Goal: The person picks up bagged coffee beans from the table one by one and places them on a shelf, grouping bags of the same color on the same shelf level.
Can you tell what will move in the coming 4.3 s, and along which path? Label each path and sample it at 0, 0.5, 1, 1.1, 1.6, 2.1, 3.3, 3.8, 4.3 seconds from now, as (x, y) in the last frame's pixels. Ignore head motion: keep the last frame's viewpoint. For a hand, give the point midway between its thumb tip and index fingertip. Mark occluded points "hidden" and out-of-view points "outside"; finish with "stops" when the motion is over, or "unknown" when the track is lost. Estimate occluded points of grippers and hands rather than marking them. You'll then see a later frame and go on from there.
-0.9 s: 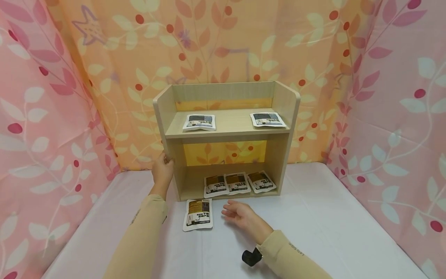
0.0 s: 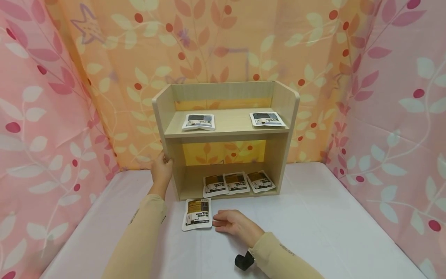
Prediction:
white and brown coffee bag: (197, 214) (197, 214) (197, 214) (197, 214) (196, 218) (199, 210) (202, 190) (199, 189) (196, 187)
right hand: (215, 217) (212, 218) (208, 220) (207, 221) (206, 224) (210, 216) (210, 195) (208, 190) (204, 192)

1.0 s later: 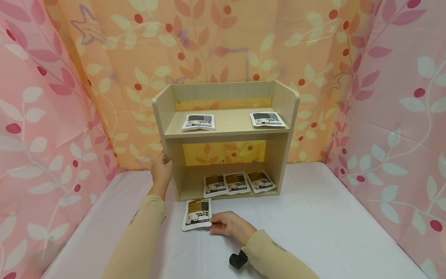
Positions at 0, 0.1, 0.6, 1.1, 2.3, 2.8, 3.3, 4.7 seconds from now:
white and brown coffee bag: (197, 214) (197, 214) (196, 218) (200, 210) (202, 190) (200, 189) (197, 188) (193, 188)
right hand: (208, 221) (208, 221) (207, 224) (210, 216) (211, 195) (208, 190) stops

